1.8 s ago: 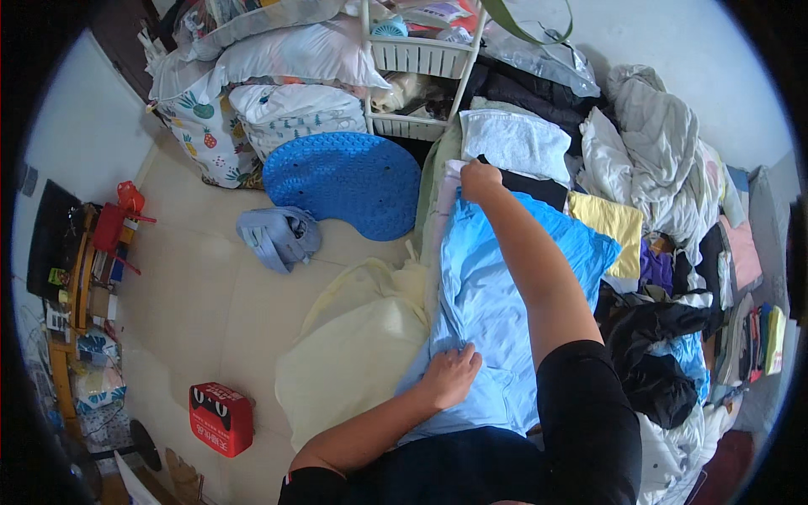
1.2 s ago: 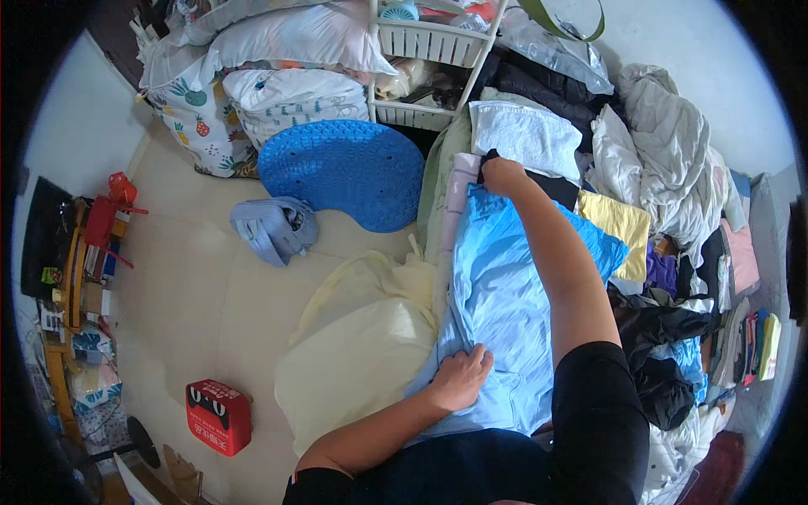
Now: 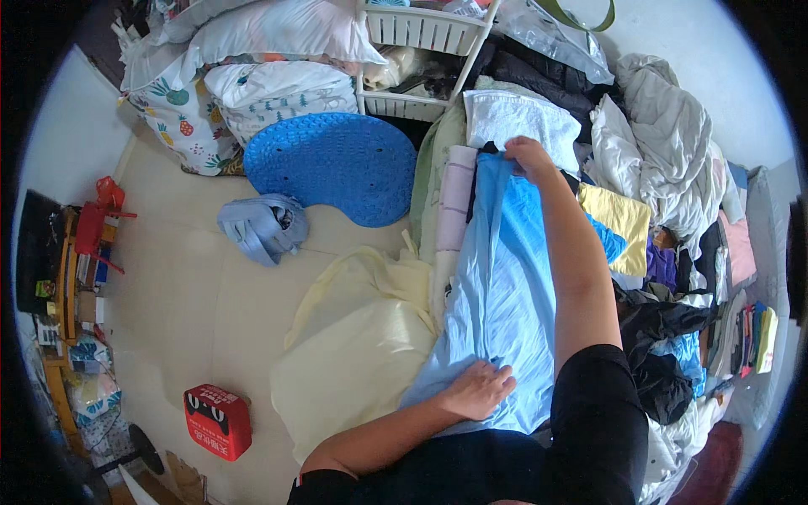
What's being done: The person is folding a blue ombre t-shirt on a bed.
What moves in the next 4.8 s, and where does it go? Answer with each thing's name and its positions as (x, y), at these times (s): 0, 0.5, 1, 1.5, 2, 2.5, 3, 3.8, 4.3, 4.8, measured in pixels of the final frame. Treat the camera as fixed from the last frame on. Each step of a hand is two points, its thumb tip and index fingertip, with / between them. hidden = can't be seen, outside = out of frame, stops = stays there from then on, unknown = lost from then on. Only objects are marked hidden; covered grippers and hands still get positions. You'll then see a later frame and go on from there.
blue ombre t-shirt: (508, 290) (518, 298) (514, 300) (515, 300) (517, 296) (526, 300) (522, 309) (534, 303) (538, 310) (529, 300)
left hand: (497, 394)/(508, 380) (493, 416)/(507, 406) (482, 393)/(489, 381) (482, 394)/(488, 381) (482, 396)/(489, 384) (480, 399)/(487, 385) (436, 366)/(426, 339) (431, 386)/(411, 364) (449, 352)/(426, 334) (455, 350)/(434, 342)
right hand: (503, 153)/(503, 146) (537, 176)/(536, 167) (495, 167)/(497, 156) (505, 159)/(511, 160) (534, 160)/(547, 166) (580, 213)/(586, 212) (606, 241)/(619, 253) (639, 226)/(638, 224) (599, 208)/(601, 206) (532, 169)/(540, 164)

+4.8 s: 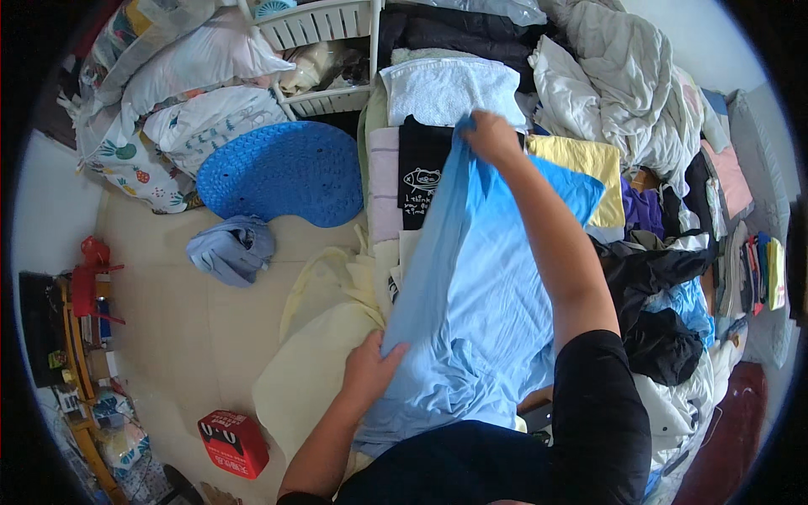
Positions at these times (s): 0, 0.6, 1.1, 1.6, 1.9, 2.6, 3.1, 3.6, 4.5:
blue ombre t-shirt: (482, 278) (467, 268) (467, 276) (463, 278) (463, 274) stops
left hand: (407, 346)/(389, 339) (440, 352)/(428, 314) (402, 349)/(400, 332) (433, 363)/(436, 355) (437, 400)/(451, 391) (389, 254)/(384, 267) (388, 251)/(385, 267) (392, 233)/(383, 242) (388, 226)/(389, 237)
right hand: (464, 133)/(474, 125) (459, 139)/(469, 130) (464, 172)/(472, 172) (450, 186)/(455, 179) (440, 227)/(449, 230) (430, 275)/(435, 275) (451, 279)/(448, 280) (444, 235)/(438, 241) (463, 214)/(466, 219)

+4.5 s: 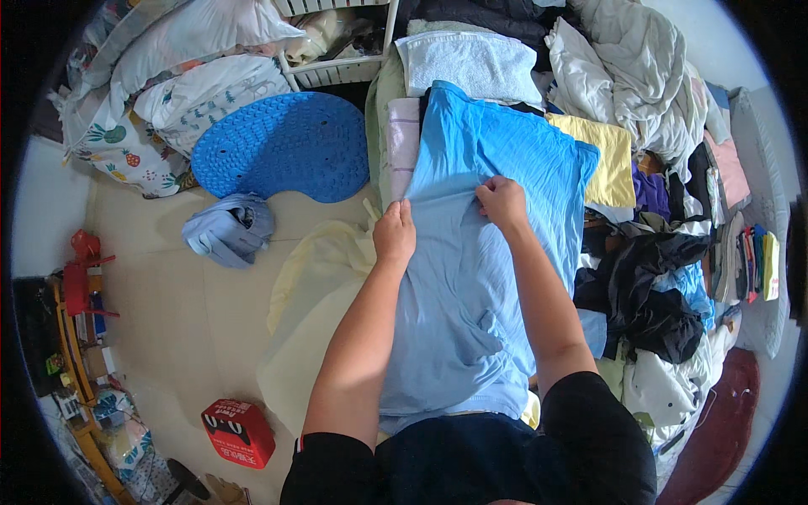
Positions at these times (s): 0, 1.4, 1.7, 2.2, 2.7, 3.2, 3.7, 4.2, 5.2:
blue ombre t-shirt: (485, 245) (486, 252) (485, 251) (490, 252) (480, 239) (486, 231) (477, 226) (480, 223) (483, 229)
left hand: (406, 200)/(403, 212) (413, 248)/(404, 261) (404, 244)/(397, 257) (398, 249)/(391, 257) (469, 249)/(460, 212) (482, 266)/(474, 220) (486, 283)/(483, 236) (486, 278)/(481, 234) (475, 263)/(465, 222)
right hand: (481, 188)/(483, 193) (461, 250)/(462, 266) (465, 250)/(468, 265) (462, 273)/(467, 279) (464, 109)/(479, 105) (481, 89)/(489, 91) (421, 91)/(437, 97) (428, 90)/(439, 85) (438, 124)/(445, 94)

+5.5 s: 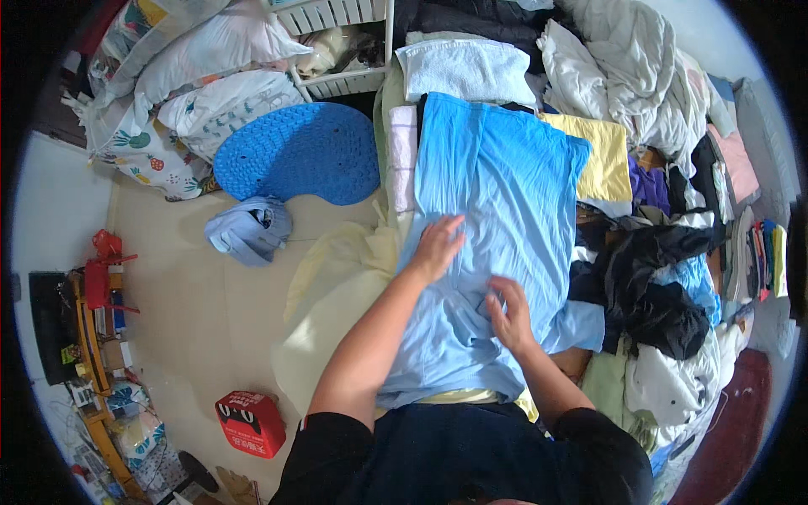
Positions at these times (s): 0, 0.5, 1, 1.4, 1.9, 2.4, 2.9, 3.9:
blue ombre t-shirt: (487, 245) (485, 262) (482, 276) (485, 278) (487, 281) (485, 279) (488, 274) (469, 287)
left hand: (460, 244)/(459, 220) (392, 378)/(367, 350) (373, 402)/(362, 362) (399, 393)/(402, 370) (386, 389)/(390, 381) (374, 391)/(380, 386) (402, 376)/(407, 367) (387, 396)/(375, 372)
right hand: (488, 297)/(491, 281) (487, 337)/(484, 302) (512, 342)/(507, 335) (517, 349)/(516, 337) (533, 353)/(532, 347) (523, 386)/(522, 363) (505, 342)/(500, 343) (549, 340)/(549, 315)

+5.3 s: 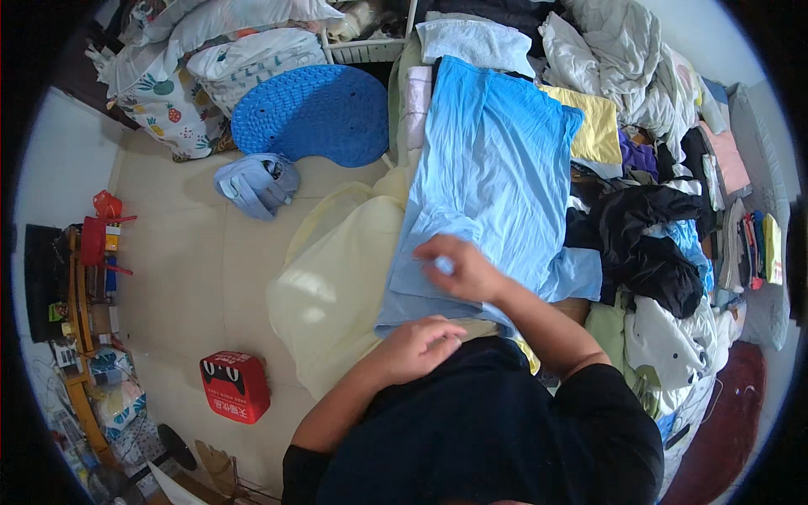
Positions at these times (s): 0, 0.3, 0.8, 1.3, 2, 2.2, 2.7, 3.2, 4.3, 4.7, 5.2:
left hand: (455, 348)/(460, 332) (441, 303)/(451, 289) (463, 308)/(472, 300) (460, 301)/(460, 289) (425, 296)/(408, 258) (412, 276)/(400, 244) (418, 219)/(434, 202) (428, 207)/(436, 204) (425, 217)/(410, 195) (422, 258)/(407, 214) (414, 275)/(404, 235)
right hand: (432, 268)/(420, 249) (460, 227)/(463, 217) (446, 216)/(454, 219) (448, 202)/(456, 206) (416, 206)/(416, 206) (441, 197)/(435, 192) (483, 228)/(459, 215) (479, 230)/(457, 218) (474, 226)/(477, 228) (476, 229)/(472, 223) (445, 294)/(451, 244)

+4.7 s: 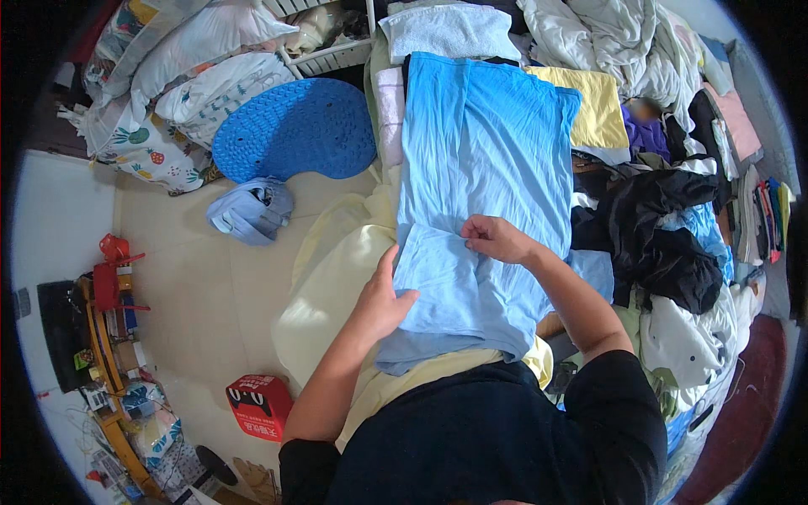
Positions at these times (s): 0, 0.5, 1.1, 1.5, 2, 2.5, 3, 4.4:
blue ombre t-shirt: (477, 208) (480, 210) (481, 210) (479, 206) (481, 190) (480, 188) (472, 188) (471, 180)
left hand: (414, 289)/(393, 244) (407, 309)/(392, 269) (427, 331)/(404, 277) (437, 337)/(410, 282) (460, 312)/(452, 273) (480, 221)/(463, 215) (461, 217)/(450, 215) (412, 198)/(405, 203)
right hand: (471, 246)/(466, 239) (442, 323)/(443, 271) (412, 302)/(411, 251) (421, 266)/(425, 218) (417, 183)/(421, 147) (472, 83)/(485, 94) (466, 83)/(476, 89) (424, 78)/(435, 57)

